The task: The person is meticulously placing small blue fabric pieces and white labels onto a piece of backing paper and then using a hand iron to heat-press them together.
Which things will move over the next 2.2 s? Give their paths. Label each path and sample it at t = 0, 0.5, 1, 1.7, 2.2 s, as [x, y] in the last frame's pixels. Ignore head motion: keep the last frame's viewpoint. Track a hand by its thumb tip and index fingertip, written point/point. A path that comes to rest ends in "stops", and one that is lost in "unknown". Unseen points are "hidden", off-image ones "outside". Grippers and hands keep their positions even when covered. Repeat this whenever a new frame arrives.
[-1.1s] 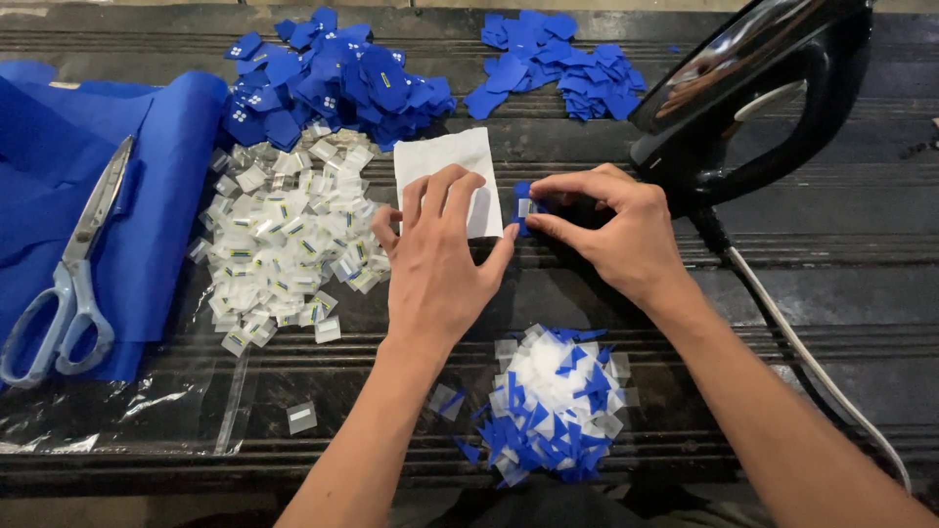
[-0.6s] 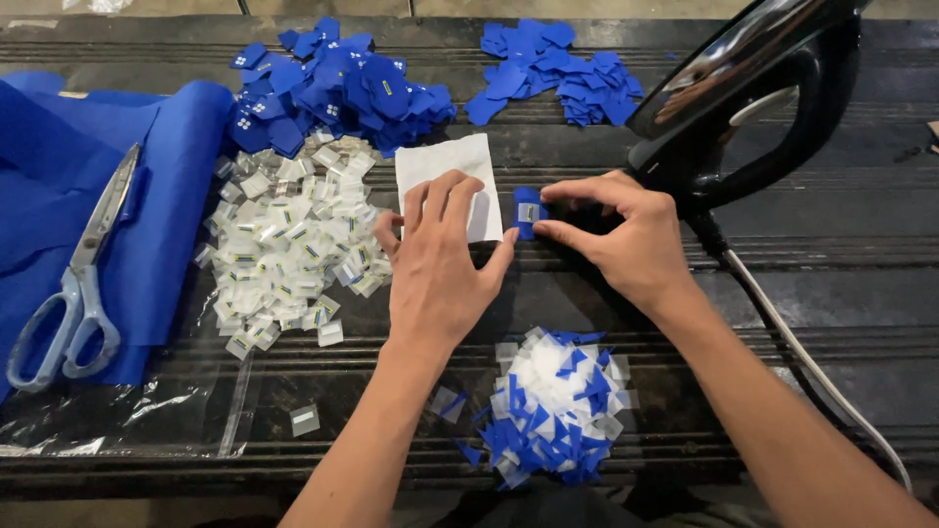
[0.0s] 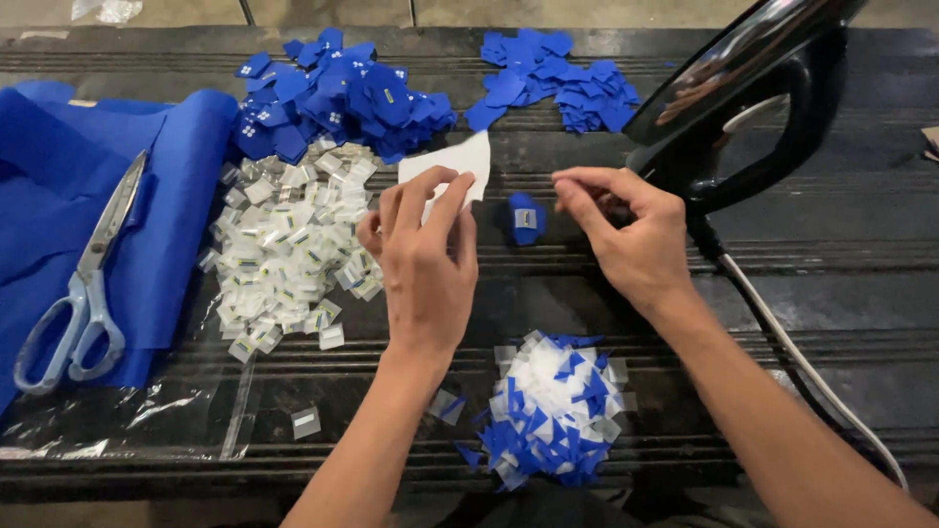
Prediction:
white backing paper sheet: [445, 179] [530, 198] [536, 212] [533, 219] [527, 226]
left hand: [461, 207]/[471, 182] [509, 235]/[503, 171] [499, 198]/[487, 181] [500, 207]/[490, 194] [516, 217]/[511, 198]
right hand: [553, 181]/[554, 168] [575, 190]/[593, 156] [577, 203]/[598, 174] [569, 213]/[586, 191] [566, 216]/[575, 199]

